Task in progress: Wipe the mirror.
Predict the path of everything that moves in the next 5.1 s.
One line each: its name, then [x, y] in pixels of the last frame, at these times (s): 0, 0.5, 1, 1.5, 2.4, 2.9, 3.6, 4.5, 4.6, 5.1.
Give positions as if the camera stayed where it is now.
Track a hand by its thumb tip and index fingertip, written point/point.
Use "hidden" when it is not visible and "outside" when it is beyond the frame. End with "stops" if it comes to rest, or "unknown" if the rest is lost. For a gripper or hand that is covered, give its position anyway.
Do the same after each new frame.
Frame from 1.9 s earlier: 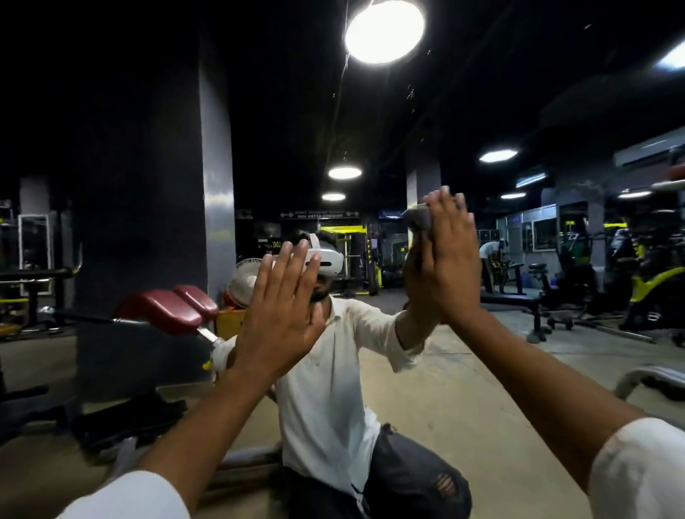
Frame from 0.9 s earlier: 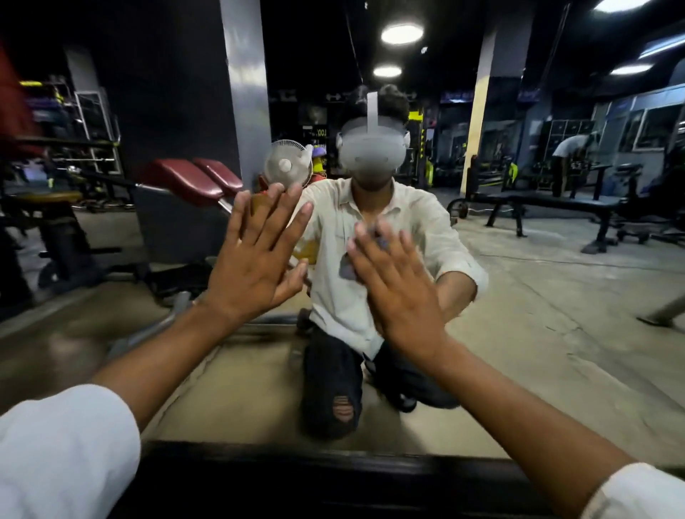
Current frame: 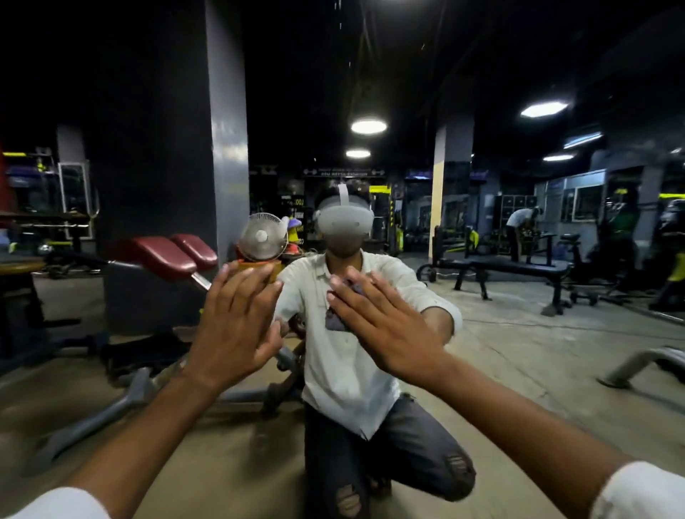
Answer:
gray wiping cloth: [345, 307] [337, 215] [402, 212] [463, 203] [422, 431] [412, 481] [541, 236] [509, 383] [509, 363] [545, 287]
left hand: [278, 313]/[273, 271] [313, 263]/[303, 210] [313, 264]/[304, 210] [387, 283]/[388, 232] [400, 368]/[382, 311] [407, 409]/[384, 319] [460, 282]/[449, 228] [457, 362]/[456, 311] [460, 362]/[460, 311] [507, 283]/[502, 229]
right hand: [358, 317]/[334, 286] [345, 243]/[326, 205] [408, 236]/[392, 196] [463, 224]/[466, 182] [434, 459]/[404, 435] [428, 500]/[399, 482] [522, 267]/[532, 225] [522, 403]/[496, 370] [528, 387]/[496, 360] [559, 296]/[545, 266]

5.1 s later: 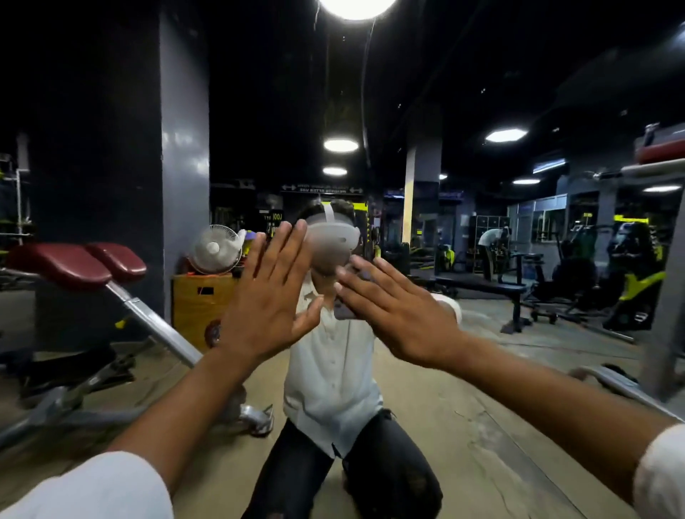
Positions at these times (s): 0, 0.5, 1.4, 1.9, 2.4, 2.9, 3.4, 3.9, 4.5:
gray wiping cloth: [351, 296] [358, 454] [423, 316] [460, 242] [470, 354] [469, 389] [497, 272] [489, 317] [509, 348]
left hand: [318, 291]/[302, 234] [325, 374]/[327, 327] [377, 282]/[372, 231] [382, 296]/[382, 238] [393, 403]/[389, 339] [399, 399]/[394, 338] [458, 307]/[451, 255] [461, 324]/[450, 270] [455, 332]/[446, 280]
right hand: [370, 306]/[346, 273] [366, 477]/[339, 453] [436, 329]/[417, 294] [474, 261]/[468, 219] [474, 376]/[472, 335] [478, 411]/[462, 373] [497, 298]/[499, 255] [500, 340]/[483, 301] [517, 363]/[507, 325]

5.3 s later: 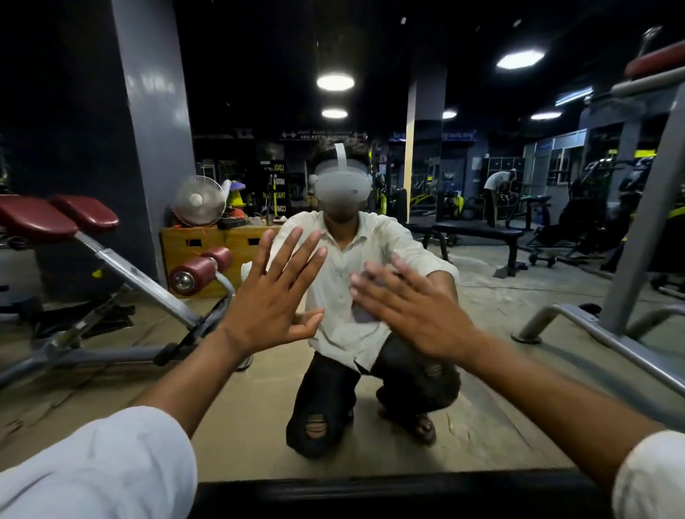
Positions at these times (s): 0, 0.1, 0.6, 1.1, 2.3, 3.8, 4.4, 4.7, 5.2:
gray wiping cloth: [370, 297] [394, 227] [436, 146] [403, 280] [457, 233] [461, 384] [512, 262] [606, 135] [565, 226]
left hand: [319, 301]/[316, 243] [321, 280]/[320, 231] [343, 231]/[338, 172] [363, 254]/[343, 204] [421, 211]/[416, 156] [448, 298]/[450, 256] [437, 306]/[449, 257] [510, 190]/[513, 136] [518, 232]/[522, 183]
right hand: [384, 307]/[356, 280] [402, 247]/[395, 203] [439, 168]/[461, 110] [410, 302]/[393, 269] [463, 261]/[444, 226] [476, 392]/[450, 376] [515, 280]/[514, 238] [605, 151]/[627, 98] [570, 243]/[575, 202]

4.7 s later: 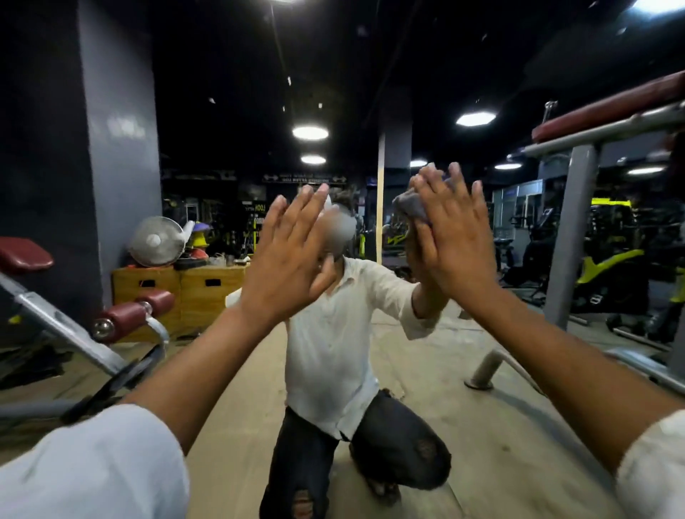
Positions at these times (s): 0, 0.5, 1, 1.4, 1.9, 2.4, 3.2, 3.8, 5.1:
gray wiping cloth: [414, 203] [395, 286] [369, 447] [392, 293] [471, 211] [517, 169] [443, 379] [450, 422] [603, 170]
left hand: [331, 252]/[328, 202] [353, 292]/[348, 245] [357, 352]/[349, 307] [370, 270]/[369, 224] [368, 270]/[365, 228] [409, 253]/[406, 203] [444, 305]/[442, 264] [440, 363]/[444, 319] [524, 229]/[519, 182]
right hand: [417, 218]/[425, 172] [405, 302]/[399, 263] [380, 459]/[353, 443] [408, 298]/[390, 266] [477, 224]/[486, 180] [521, 193]/[543, 145] [452, 398]/[430, 372] [468, 438]/[441, 414] [601, 189]/[632, 140]

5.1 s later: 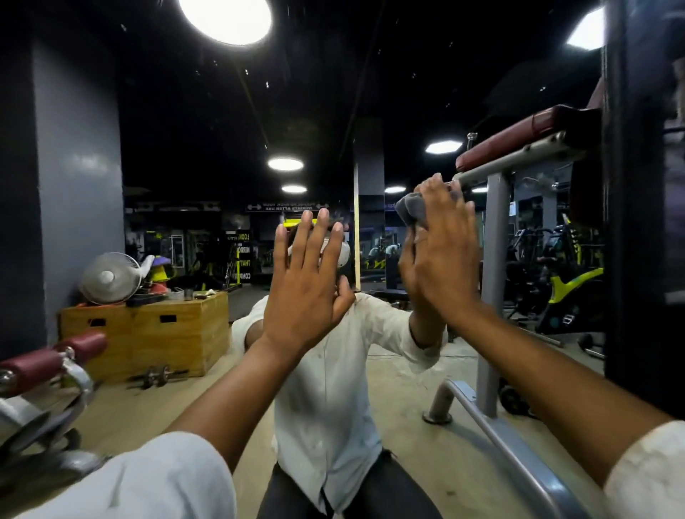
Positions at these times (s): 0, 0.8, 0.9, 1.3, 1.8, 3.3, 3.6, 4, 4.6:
gray wiping cloth: [415, 209] [370, 420] [372, 427] [380, 493] [413, 389] [527, 239] [527, 240] [527, 250] [571, 293]
left hand: [342, 273]/[330, 224] [352, 391]/[353, 345] [351, 401]/[348, 354] [347, 405]/[343, 358] [350, 388]/[347, 358] [499, 279]/[496, 233] [504, 277]/[504, 228] [510, 278]/[504, 230] [445, 332]/[451, 284]
right hand: [419, 229]/[434, 179] [384, 437]/[358, 410] [392, 437]/[366, 404] [398, 507]/[374, 476] [427, 403]/[412, 367] [533, 256]/[549, 215] [529, 260]/[543, 218] [532, 268]/[543, 225] [575, 309]/[602, 273]

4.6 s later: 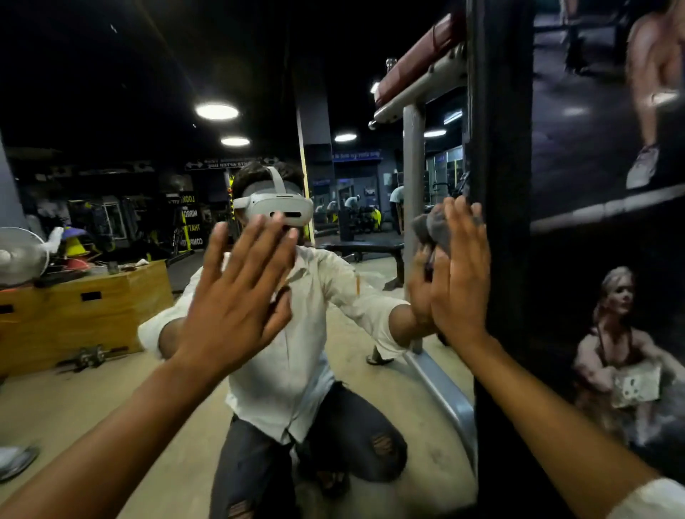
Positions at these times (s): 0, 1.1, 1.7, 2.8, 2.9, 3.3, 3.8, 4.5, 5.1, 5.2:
gray wiping cloth: [433, 227] [394, 295] [336, 361] [448, 485] [450, 491] [430, 383] [418, 496] outside outside outside
left hand: [290, 285]/[287, 227] [288, 362]/[301, 315] [284, 393]/[291, 342] [340, 465]/[350, 418] [339, 467]/[352, 420] [336, 469]/[352, 421] [354, 492]/[353, 430] outside/[286, 457] outside/[228, 457] outside/[229, 458]
right hand: [438, 245]/[461, 202] [398, 309]/[398, 265] [360, 368]/[338, 337] [445, 509]/[471, 481] [445, 515]/[472, 489] [433, 402]/[450, 370] [444, 518]/[410, 514] outside outside/[279, 514] outside

